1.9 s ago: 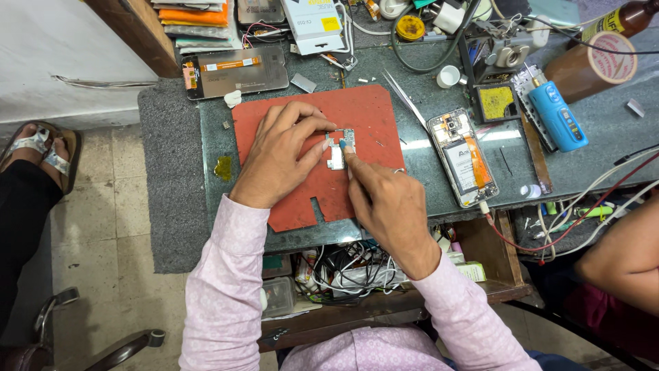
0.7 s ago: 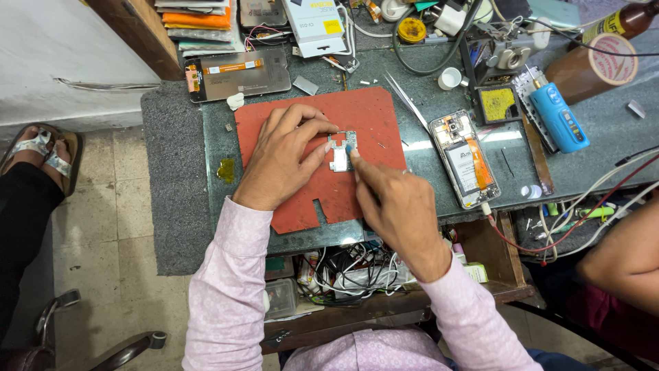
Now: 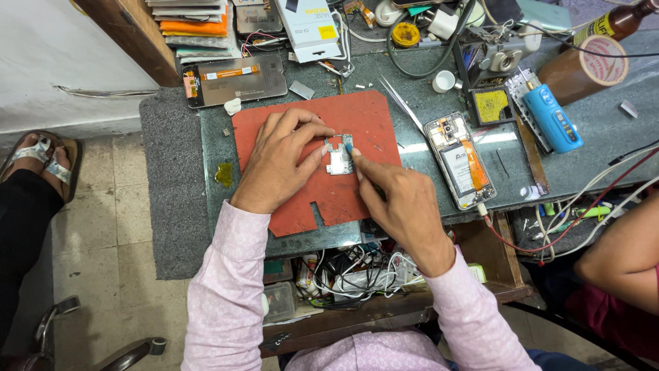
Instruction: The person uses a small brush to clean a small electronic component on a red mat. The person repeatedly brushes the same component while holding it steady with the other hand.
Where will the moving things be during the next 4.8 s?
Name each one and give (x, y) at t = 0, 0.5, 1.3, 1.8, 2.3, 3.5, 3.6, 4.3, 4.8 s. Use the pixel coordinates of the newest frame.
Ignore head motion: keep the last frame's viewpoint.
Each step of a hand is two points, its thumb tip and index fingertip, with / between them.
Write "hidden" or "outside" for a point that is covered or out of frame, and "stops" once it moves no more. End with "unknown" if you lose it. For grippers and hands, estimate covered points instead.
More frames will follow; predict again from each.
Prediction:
small green brush with blue head: (372, 180) (373, 184) (370, 179) (372, 183) (375, 180) (379, 178) (378, 179) (366, 165) (376, 175)
left hand: (324, 154)/(328, 135) (325, 153)/(328, 134) (331, 143)/(329, 122) (163, 122)/(165, 123) (40, 114)/(56, 122) (39, 118)/(49, 123) (43, 119)/(50, 122) (457, 255)/(458, 219) (346, 181)/(331, 127)

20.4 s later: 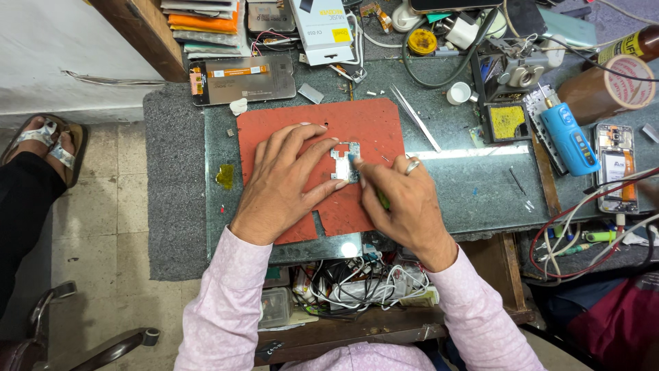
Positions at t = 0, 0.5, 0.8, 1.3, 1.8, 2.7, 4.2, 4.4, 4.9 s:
left hand: (341, 188)/(333, 143) (342, 188)/(334, 143) (342, 189)/(333, 142) (348, 187)/(315, 142) (342, 186)/(326, 140) stops
right hand: (364, 184)/(357, 166) (365, 185)/(358, 168) (365, 185)/(356, 166) (374, 176)/(365, 152) (359, 181)/(354, 161) (357, 184)/(351, 163) (358, 185)/(354, 168) stops

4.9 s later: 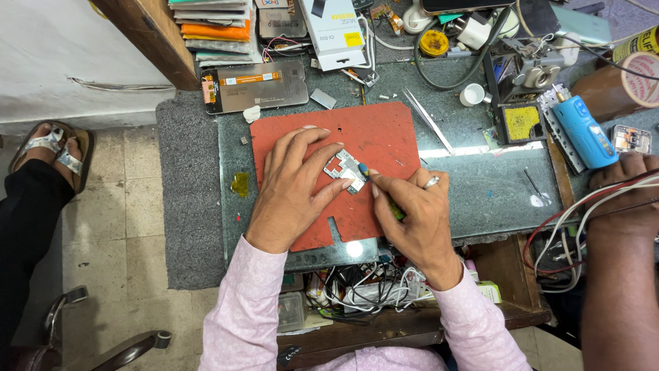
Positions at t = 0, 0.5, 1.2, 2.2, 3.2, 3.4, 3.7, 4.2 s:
small green brush with blue head: (390, 202) (392, 202) (390, 202) (376, 201) (354, 203) stops
small phone circuit board: (347, 171) (347, 171) (346, 171) (331, 182) (314, 180) stops
left hand: (349, 187)/(338, 146) (349, 187)/(338, 146) (348, 186)/(338, 146) (333, 198)/(314, 160) (316, 198)/(294, 167) stops
right hand: (373, 192)/(369, 178) (377, 191)/(374, 178) (371, 192)/(369, 177) (365, 190)/(362, 176) (340, 196)/(332, 176) stops

